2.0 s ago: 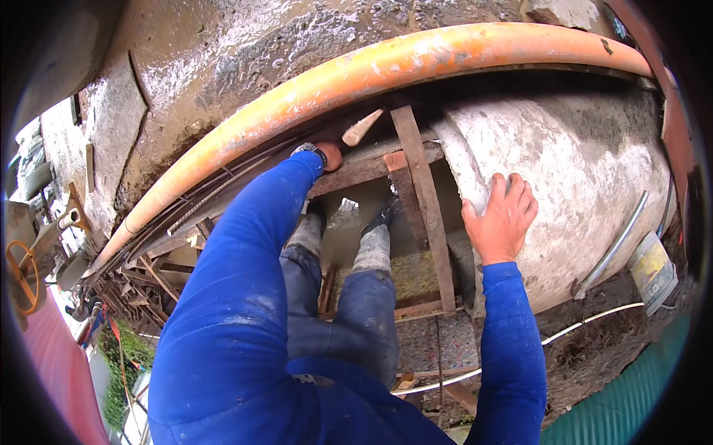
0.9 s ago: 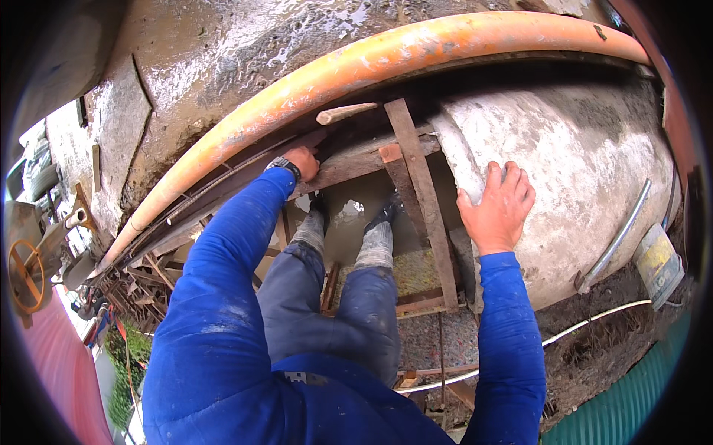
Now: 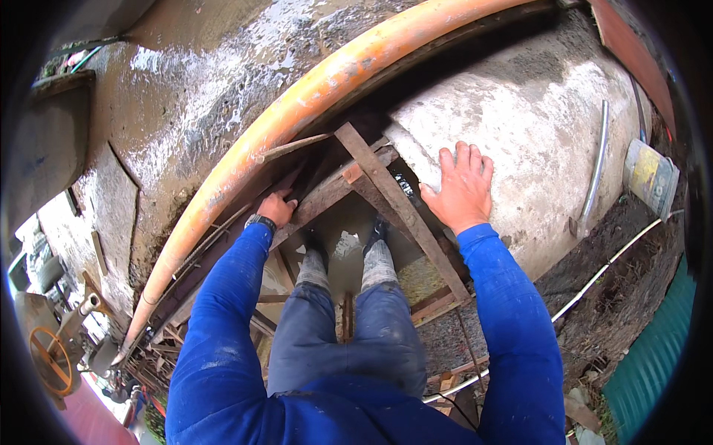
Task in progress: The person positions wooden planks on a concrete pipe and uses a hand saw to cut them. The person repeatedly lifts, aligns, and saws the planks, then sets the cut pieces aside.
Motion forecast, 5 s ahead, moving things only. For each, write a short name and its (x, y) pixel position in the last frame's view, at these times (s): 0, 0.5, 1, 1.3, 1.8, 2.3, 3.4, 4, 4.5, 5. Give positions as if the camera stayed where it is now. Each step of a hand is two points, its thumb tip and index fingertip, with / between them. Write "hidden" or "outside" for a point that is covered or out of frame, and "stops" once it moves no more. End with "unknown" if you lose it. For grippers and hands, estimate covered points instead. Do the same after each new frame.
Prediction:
dark wooden stick: (301, 181) (301, 187) (299, 190) (308, 182) (325, 170) hidden (282, 202) (247, 258) (243, 282) (233, 303)
left hand: (295, 202)/(288, 191) (292, 215)/(283, 196) (292, 219)/(284, 197) (300, 213)/(292, 190) (317, 192)/(311, 180) (301, 199)/(300, 203) (274, 226)/(268, 217) (233, 293)/(227, 272) (229, 321)/(221, 300) (223, 333)/(217, 313)
right hand: (430, 186)/(446, 153) (428, 185)/(446, 153) (428, 186)/(445, 154) (428, 186)/(445, 153) (431, 188)/(449, 155) (434, 187)/(452, 153) (431, 186)/(449, 153) (442, 181)/(450, 159) (451, 307)/(457, 298) (417, 333)/(423, 324)

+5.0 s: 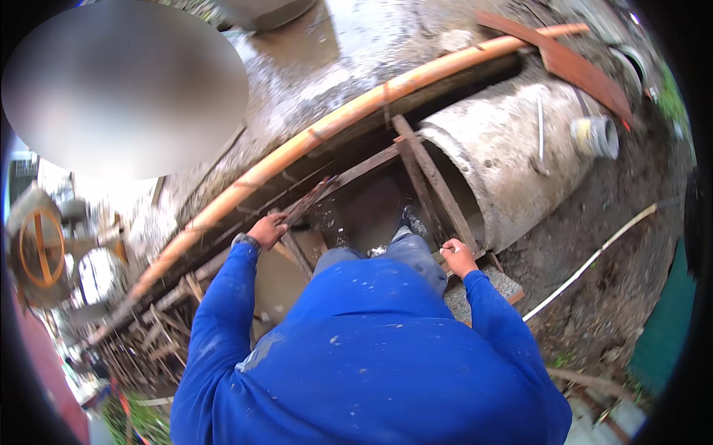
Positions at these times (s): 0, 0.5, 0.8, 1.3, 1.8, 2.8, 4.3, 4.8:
dark wooden stick: (305, 204) (307, 224) (310, 225) (313, 222) (314, 222) (309, 221) (360, 155) (405, 104)
left hand: (286, 228)/(284, 216) (299, 257)/(297, 244) (303, 260)/(303, 249) (304, 258)/(302, 250) (306, 257)/(305, 251) (303, 259)/(303, 252) (326, 188)/(324, 168) (348, 124)/(355, 111)
right hand: (441, 251)/(445, 248) (462, 248)/(465, 244) (434, 238)/(439, 230) (452, 243)/(457, 235) (452, 246)/(455, 239) (441, 252)/(446, 245) (486, 229)/(484, 230) (483, 225)/(485, 229)

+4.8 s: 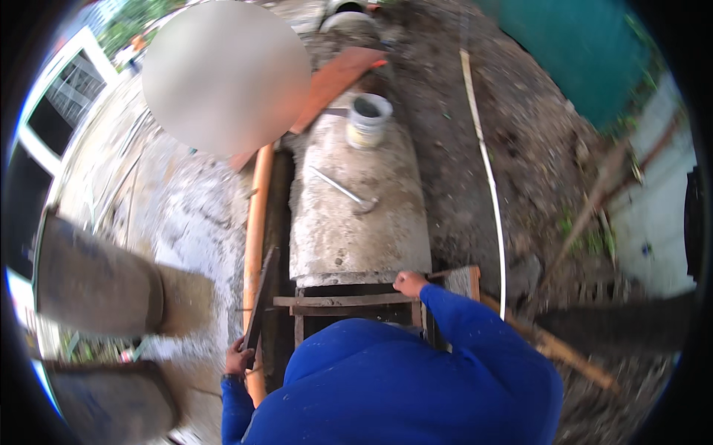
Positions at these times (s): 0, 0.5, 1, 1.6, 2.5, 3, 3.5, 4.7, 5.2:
dark wooden stick: (261, 300) (208, 272) (205, 275) (197, 273) (199, 279) (200, 284) (203, 287) (203, 295) (203, 295)
left hand: (251, 351)/(246, 337) (209, 295)/(210, 295) (214, 285)/(210, 283) (210, 291)/(201, 287) (216, 296)/(205, 289) (212, 312)/(207, 299) (216, 315)/(211, 311) (244, 316)/(245, 313) (245, 314)/(246, 311)
right hand: (392, 286)/(398, 284) (374, 297)/(379, 294) (411, 308)/(418, 307) (407, 310)/(413, 308) (392, 292)/(398, 288) (390, 293)/(396, 290) (373, 288)/(379, 283) (388, 297)/(394, 294) (388, 299)/(393, 295)

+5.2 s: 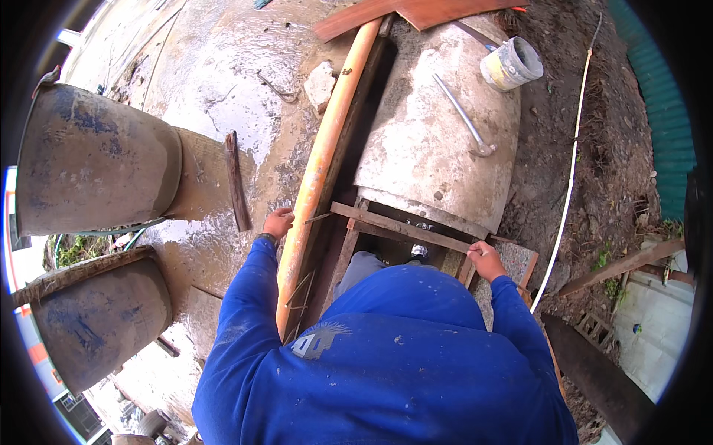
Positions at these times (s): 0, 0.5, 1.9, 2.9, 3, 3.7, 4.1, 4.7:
left hand: (293, 217)/(291, 212) (293, 218)/(292, 212) (292, 218)/(292, 211) (296, 217)/(295, 211) (296, 217)/(295, 211) (286, 180)/(285, 175) (340, 114)/(339, 111) (413, 33)/(409, 38)
right hand: (469, 254)/(473, 250) (467, 251)/(470, 248) (464, 249)/(467, 245) (462, 248)/(466, 245) (462, 248)/(466, 245) (446, 180)/(449, 172) (434, 128)/(437, 121) (429, 136)/(431, 128)

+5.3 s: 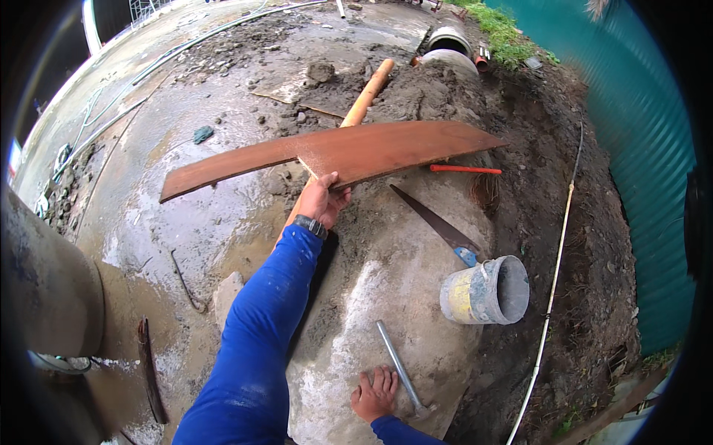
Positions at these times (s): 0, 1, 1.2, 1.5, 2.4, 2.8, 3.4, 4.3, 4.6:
right hand: (358, 389)/(363, 375) (517, 403)/(513, 361) unknown

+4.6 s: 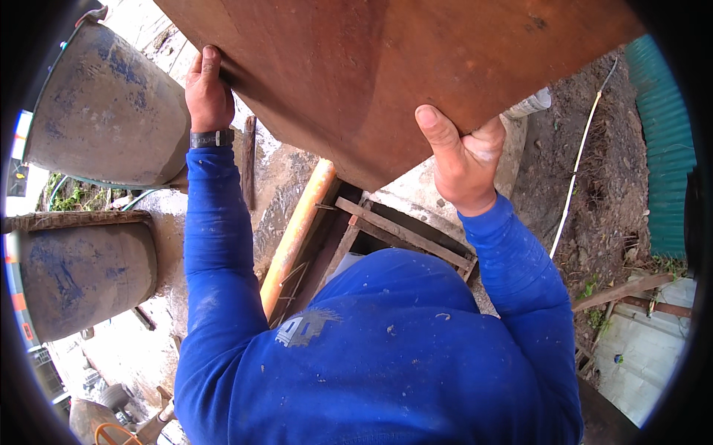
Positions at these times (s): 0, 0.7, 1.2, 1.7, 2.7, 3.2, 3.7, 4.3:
notched reddish-brown plywood board: (384, 67) (389, 62) (391, 60) (387, 62) (393, 58) stops
right hand: (421, 111)/(422, 85) (421, 105)/(423, 77) (422, 101)/(428, 71) (423, 102)/(430, 71) (424, 102)/(430, 73) (428, 95)/(436, 64) unknown

